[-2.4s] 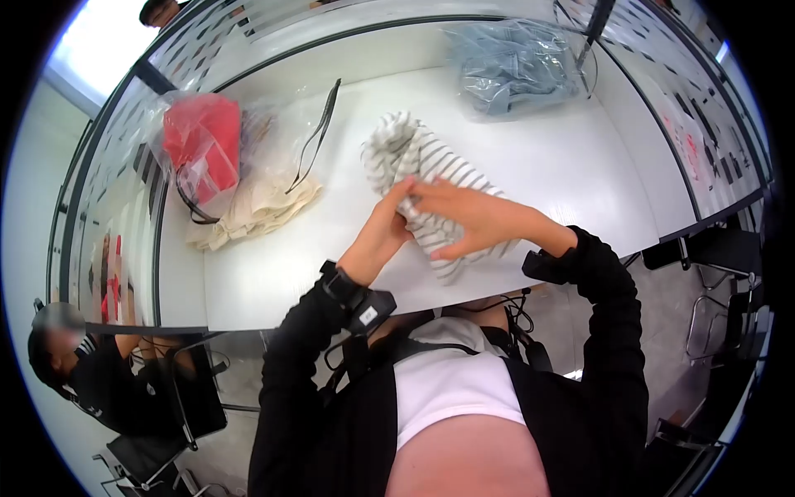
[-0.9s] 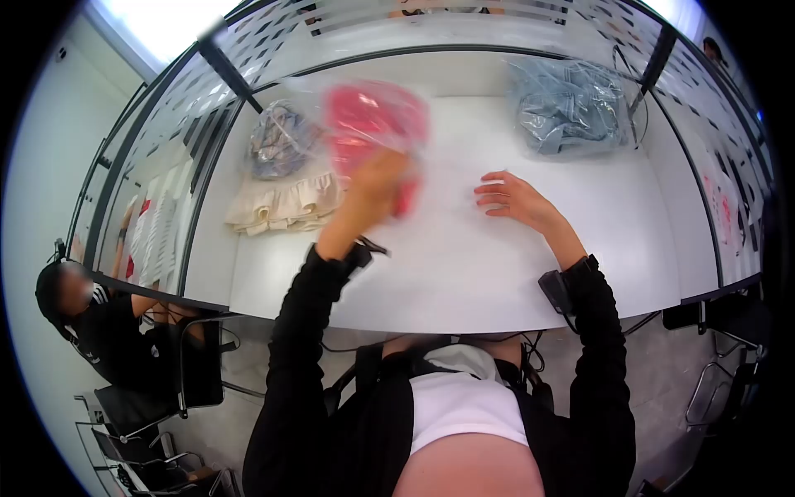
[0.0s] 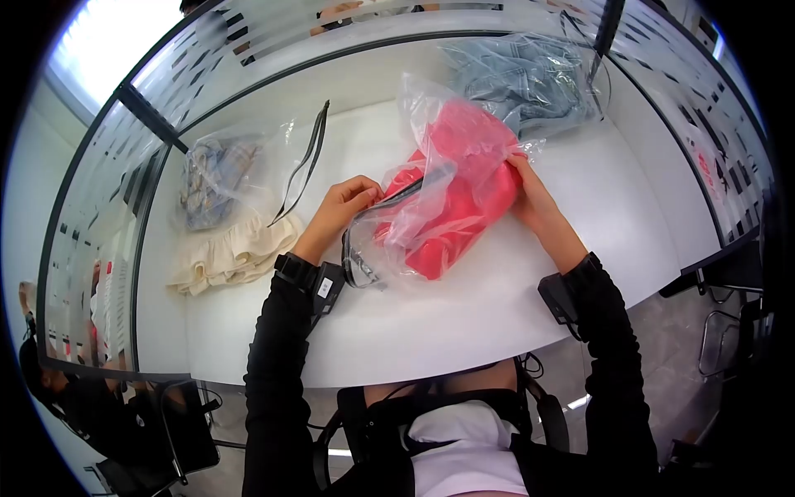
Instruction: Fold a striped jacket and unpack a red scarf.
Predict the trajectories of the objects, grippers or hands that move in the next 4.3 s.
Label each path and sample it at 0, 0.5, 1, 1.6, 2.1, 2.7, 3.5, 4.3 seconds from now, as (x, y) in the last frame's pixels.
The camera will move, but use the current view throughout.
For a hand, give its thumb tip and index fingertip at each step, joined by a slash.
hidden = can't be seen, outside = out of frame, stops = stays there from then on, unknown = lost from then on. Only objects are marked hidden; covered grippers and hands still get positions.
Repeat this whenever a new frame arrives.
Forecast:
red fringed scarf: (452, 189) (450, 190) (450, 191) (450, 192) (450, 191) (435, 227) (449, 152) (468, 167)
clear plastic bag with black zipper: (435, 193) (433, 194) (432, 197) (433, 197) (431, 197) (442, 252) (453, 170) (445, 163)
left hand: (375, 191)/(381, 197) (377, 189)/(382, 196) (379, 191)/(382, 196) (378, 192)/(382, 197) (374, 182)/(378, 175) (385, 179)/(402, 172) (426, 247)/(417, 223) (379, 214)/(365, 103)
right hand: (508, 151)/(492, 151) (506, 154)/(491, 154) (506, 154)/(494, 153) (505, 155)/(494, 154) (506, 157)/(493, 153) (476, 200)/(464, 167) (462, 209)/(446, 196) (471, 205)/(461, 187)

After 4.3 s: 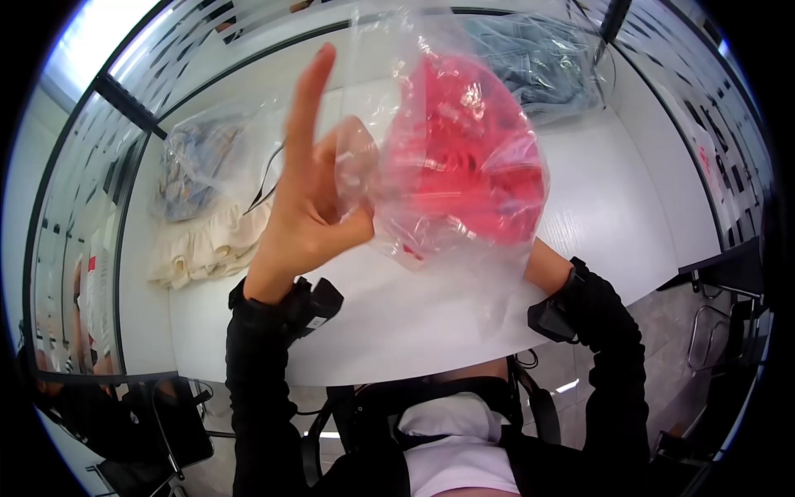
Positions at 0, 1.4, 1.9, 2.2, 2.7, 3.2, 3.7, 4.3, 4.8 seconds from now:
red fringed scarf: (463, 153) (489, 197) (481, 202) (478, 201) (474, 205) (479, 205) (475, 207) (410, 204) (404, 169)
clear plastic bag with black zipper: (441, 149) (348, 318) (276, 139) (356, 190) (357, 185) (65, 93) hidden hidden hidden
left hand: (363, 210)/(347, 79) (348, 315)/(398, 253) (280, 171)/(275, 150) (352, 230)/(368, 170) (356, 219)/(353, 165) (114, 140)/(123, 82) (344, 163)/(351, 144) (376, 170)/(382, 154) (357, 160)/(353, 124)
right hand: (467, 194)/(456, 174) (529, 180)/(499, 149) (522, 181)/(495, 154) (520, 182)/(491, 154) (521, 186)/(493, 160) (523, 187)/(510, 170) (517, 178)/(513, 168) (465, 197)/(457, 141) (516, 147)/(505, 138)

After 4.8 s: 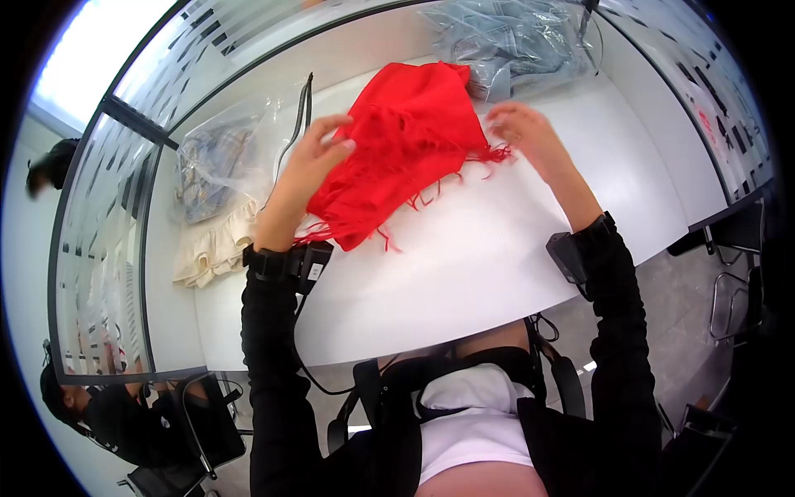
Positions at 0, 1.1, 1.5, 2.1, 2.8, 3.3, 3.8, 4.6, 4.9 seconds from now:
red fringed scarf: (397, 149) (395, 149) (410, 194) (421, 191) (429, 224) (419, 180) (445, 215) (383, 158) (364, 161)
left hand: (353, 146)/(347, 115) (204, 141)/(188, 129) (352, 166)/(348, 143) (475, 303)/(468, 280) (383, 186)/(386, 177) (123, 204)/(121, 195) (396, 214)/(392, 187) (235, 130)/(239, 131) (174, 183)/(162, 156)
right hand: (503, 118)/(492, 111) (579, 87)/(580, 79) (493, 136)/(488, 122) (488, 211)/(461, 187) (508, 216)/(502, 202) (660, 109)/(661, 104) (504, 168)/(498, 136) (494, 156)/(488, 129) (494, 149)/(485, 136)

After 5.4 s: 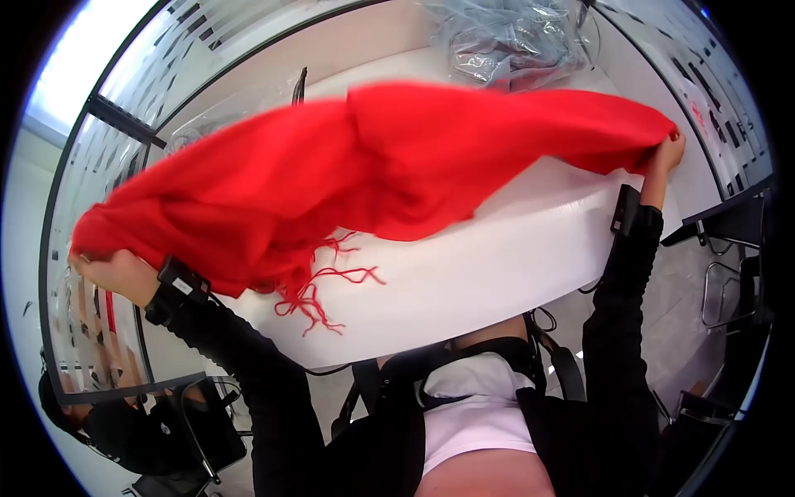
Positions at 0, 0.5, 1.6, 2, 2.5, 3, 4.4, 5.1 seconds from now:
red fringed scarf: (373, 162) (405, 177) (404, 163) (452, 221) (453, 237) (400, 87) (437, 140) (440, 151)
left hand: (85, 235)/(87, 224) (332, 185)/(330, 167) (323, 154)/(316, 142) (423, 310)/(454, 274) (368, 219)/(361, 204) (127, 176)/(124, 172) (392, 196)/(390, 149) (396, 203)/(384, 183)
right hand: (665, 122)/(670, 117) (479, 157)/(479, 143) (529, 132)/(532, 120) (545, 116)/(547, 98) (524, 125)/(521, 87) (601, 82)/(601, 85) (514, 143)/(502, 137) (513, 190)/(511, 171)

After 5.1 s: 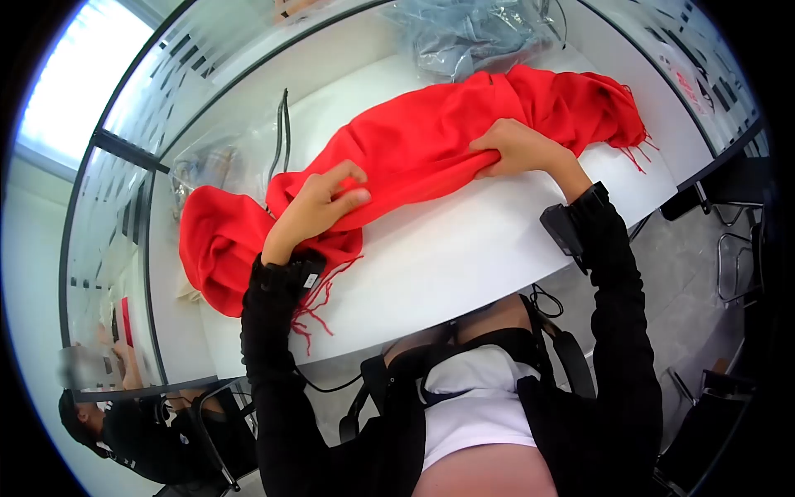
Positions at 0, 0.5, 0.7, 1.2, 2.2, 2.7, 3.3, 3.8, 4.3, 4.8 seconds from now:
red fringed scarf: (404, 147) (320, 62) (297, 40) (275, 73) (340, 131) (305, 123) (263, 100) (272, 72) (340, 228) (392, 222)
left hand: (366, 198)/(355, 183) (66, 126)/(67, 115) unknown

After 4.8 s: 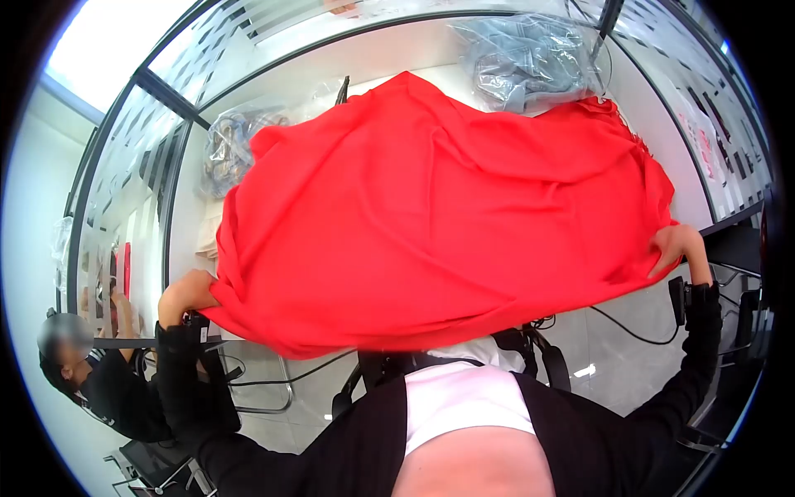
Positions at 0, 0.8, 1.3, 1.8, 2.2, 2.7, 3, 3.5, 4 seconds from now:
red fringed scarf: (435, 224) (417, 58) (442, 186) (439, 207) (415, 176) (423, 119) (418, 145) (438, 125) (441, 132)
left hand: (225, 300)/(214, 284) (93, 152)/(97, 144) (146, 187)/(153, 175) (233, 167)/(243, 157) (137, 95)/(145, 93) (225, 179)/(223, 186) (399, 142)/(414, 162) (449, 147)/(434, 113) (429, 129)/(435, 123)
right hand: (650, 274)/(656, 250) (726, 103)/(721, 80) (702, 141)/(694, 121) (662, 154)/(648, 146) (687, 57)/(685, 51) (647, 106)/(656, 116) (542, 131)/(548, 142) (487, 122)/(483, 87) (484, 122)/(479, 114)

